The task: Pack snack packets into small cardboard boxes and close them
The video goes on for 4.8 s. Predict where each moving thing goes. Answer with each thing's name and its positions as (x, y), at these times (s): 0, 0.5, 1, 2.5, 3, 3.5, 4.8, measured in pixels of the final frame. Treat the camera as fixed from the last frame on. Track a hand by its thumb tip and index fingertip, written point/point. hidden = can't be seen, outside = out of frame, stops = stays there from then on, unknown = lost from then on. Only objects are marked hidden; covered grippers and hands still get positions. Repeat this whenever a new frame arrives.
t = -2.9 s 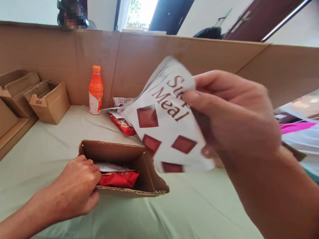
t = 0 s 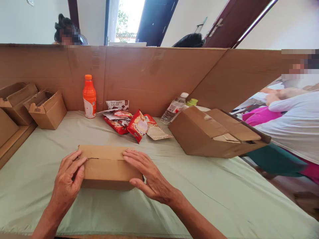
small cardboard box: (107, 166) (97, 164) (146, 171) hidden hidden (313, 189) (313, 189)
small cardboard box: (47, 110) (47, 110) (47, 110) (47, 110) (46, 109) (74, 131) (106, 164)
beige and red Three Squirrels packet: (156, 129) (156, 129) (156, 129) (156, 129) (156, 129) (156, 129) (201, 145)
right hand: (130, 182)/(122, 159) (122, 177)/(116, 157) (190, 199)/(184, 176) unknown

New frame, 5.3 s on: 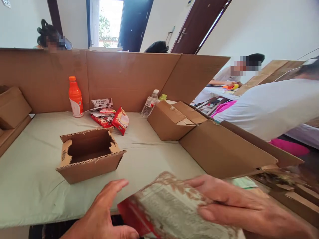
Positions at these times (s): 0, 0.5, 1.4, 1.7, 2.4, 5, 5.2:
beige and red Three Squirrels packet: (174, 211) (128, 198) (126, 210) (129, 211) hidden (92, 165) (92, 165)
white Super Meal packet: (97, 112) (97, 112) (97, 112) (97, 112) (97, 112) hidden (96, 94)
left hand: (133, 235)/(130, 192) (126, 194)/(126, 203) (123, 203)/(126, 192) (122, 196)/(127, 193) (86, 191)/(90, 168) unknown
right hand: (198, 207)/(190, 207) (138, 172)/(136, 182) (132, 198)/(125, 194) (150, 202)/(145, 179) unknown

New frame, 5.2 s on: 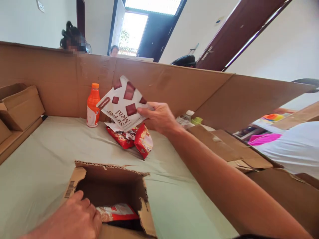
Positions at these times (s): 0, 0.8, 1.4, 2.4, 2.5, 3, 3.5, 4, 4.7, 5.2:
small cardboard box: hidden (107, 200) (107, 195) (110, 201) (110, 201) (108, 194) (111, 185) (111, 189) (112, 195) (115, 188)
white Super Meal packet: (124, 104) (97, 184) (107, 207) (113, 200) stops
pink snack packet: (128, 125) (128, 125) (128, 125) (132, 114) (143, 115) (100, 181) (97, 180) (104, 183) (112, 188) (112, 188)
right hand: (134, 108)/(132, 111) (121, 185)/(117, 186) (122, 212)/(120, 216) (138, 114)/(136, 116) (147, 116)/(144, 115) (116, 181)/(104, 180) (115, 186)/(112, 183) (119, 185)/(118, 186) (157, 212)/(148, 203) (160, 227)/(151, 210)

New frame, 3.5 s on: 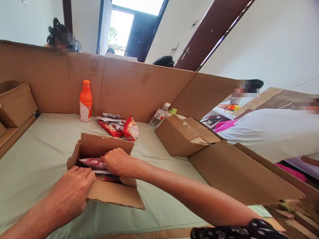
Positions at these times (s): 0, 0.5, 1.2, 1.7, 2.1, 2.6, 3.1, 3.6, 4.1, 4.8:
small cardboard box: (106, 167) (106, 169) (108, 170) (111, 164) (109, 165) (107, 164) (108, 170) (111, 172) (111, 176) (108, 171)
pink snack packet: (94, 163) (99, 164) (106, 163) (106, 163) (106, 163) (106, 163) (106, 163) (106, 163) (97, 165) (104, 163)
left hand: (79, 192)/(91, 186) (80, 192)/(90, 187) (81, 187)/(89, 189) (90, 173)/(96, 167) (91, 175)/(93, 183) (93, 165)/(96, 165) (71, 178)/(71, 156) (87, 193)/(90, 173) (84, 189)/(90, 172) (74, 190)/(91, 172)
right hand: (108, 165)/(106, 164) (111, 164)/(111, 165) (139, 174)/(132, 168) (140, 182)/(134, 171) (137, 183)/(131, 173) (132, 180)/(127, 172) (143, 212)/(132, 200) (136, 208)/(127, 201) (103, 176)/(99, 177) (125, 151)/(120, 142)

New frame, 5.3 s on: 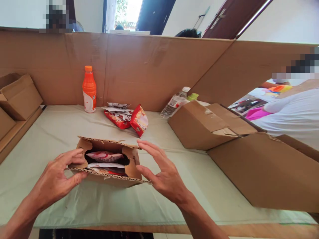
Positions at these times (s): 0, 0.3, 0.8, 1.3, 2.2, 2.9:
small cardboard box: (109, 161) (109, 160) (110, 157) (108, 156) (116, 162) (241, 171)
left hand: (83, 173)/(84, 153) (85, 160)/(80, 140) (88, 160)/(92, 149) (81, 164)/(88, 149) (78, 170)/(84, 152) (218, 149)/(224, 145)
right hand: (135, 164)/(132, 149) (147, 163)/(131, 150) (134, 166)/(124, 160) (126, 189)/(127, 158) (132, 179)/(127, 153) (275, 194)/(294, 191)

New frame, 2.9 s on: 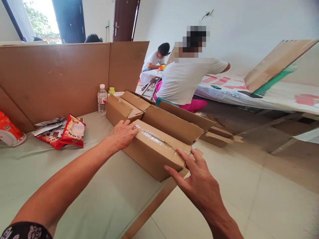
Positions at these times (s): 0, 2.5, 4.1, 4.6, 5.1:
red snack packet: (71, 131) (71, 131) (83, 134) (110, 167) outside
right hand: (166, 163)/(175, 151) outside (86, 135)/(87, 133) (121, 167)/(123, 161) (137, 230)/(130, 218)

